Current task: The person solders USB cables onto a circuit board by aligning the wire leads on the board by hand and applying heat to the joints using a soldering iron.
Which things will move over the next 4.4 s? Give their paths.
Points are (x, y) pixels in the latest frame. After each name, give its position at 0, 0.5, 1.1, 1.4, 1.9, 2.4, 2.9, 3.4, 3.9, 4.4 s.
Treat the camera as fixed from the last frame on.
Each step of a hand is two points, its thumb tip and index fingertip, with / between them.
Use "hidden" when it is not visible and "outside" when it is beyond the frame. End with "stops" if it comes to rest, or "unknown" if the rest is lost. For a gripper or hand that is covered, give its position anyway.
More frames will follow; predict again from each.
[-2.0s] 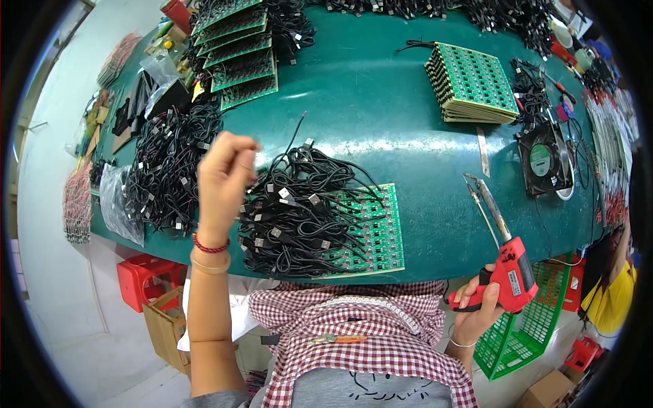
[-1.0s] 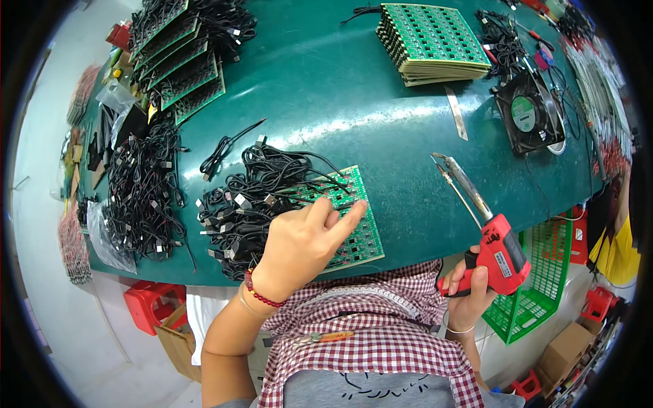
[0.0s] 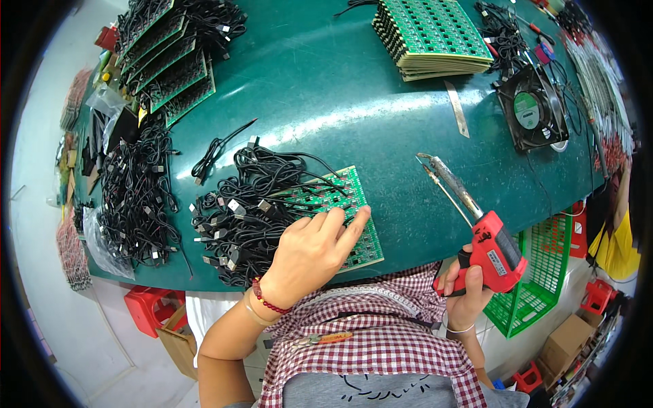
red soldering gun: (492, 245) (489, 247) (464, 267) (452, 267) (449, 272) (455, 269) (456, 271) (450, 276) (454, 280) (478, 262)
left hand: (339, 229)/(365, 210) (338, 235)/(365, 223) (346, 215)/(344, 214) (347, 216)/(344, 213) (348, 217)/(345, 214) (347, 217)/(345, 214) (346, 216)/(346, 211) (348, 215)/(350, 211) stops
right hand: (477, 267)/(469, 244) (475, 270)/(465, 248) (452, 295)/(445, 274) (441, 295)/(431, 281) (430, 299)/(430, 286) (438, 297)/(434, 287) (444, 299)/(435, 282) (436, 303)/(429, 290) (432, 308)/(428, 301) (464, 287)/(453, 266)

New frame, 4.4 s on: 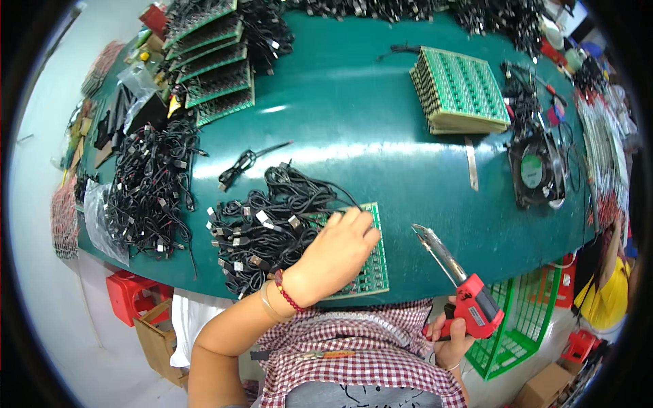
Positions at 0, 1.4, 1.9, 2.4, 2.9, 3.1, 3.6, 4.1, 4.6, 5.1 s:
red soldering gun: (472, 299) (485, 298) (490, 299) (488, 297) (488, 298) (487, 297) (487, 298) (487, 297) (488, 298) (438, 248)
left hand: (365, 246)/(368, 241) (349, 241)/(369, 231) (359, 237)/(371, 229) (358, 237)/(368, 231) (358, 239)/(365, 236) (358, 239)/(365, 235) (358, 238)/(365, 233) (358, 239)/(364, 234) (360, 243)/(363, 238) (380, 283)/(382, 274)
right hand: (457, 320)/(448, 301) (470, 317)/(467, 298) (476, 316)/(468, 296) (475, 315)/(468, 294) (475, 314)/(467, 295) (474, 314)/(467, 295) (474, 314)/(466, 295) (474, 313)/(467, 294) (474, 316)/(466, 294) (394, 288)/(405, 271)

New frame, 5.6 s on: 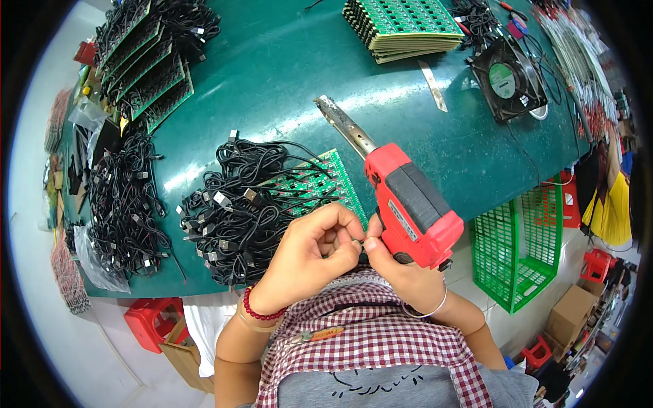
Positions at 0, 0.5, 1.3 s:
red soldering gun: (402, 194) (451, 182) (450, 253)
left hand: (354, 247)/(356, 236) (355, 236)/(357, 225) (338, 209)/(340, 205)
right hand: (365, 247)/(373, 219) (413, 219)/(423, 190) (435, 282)/(434, 262)

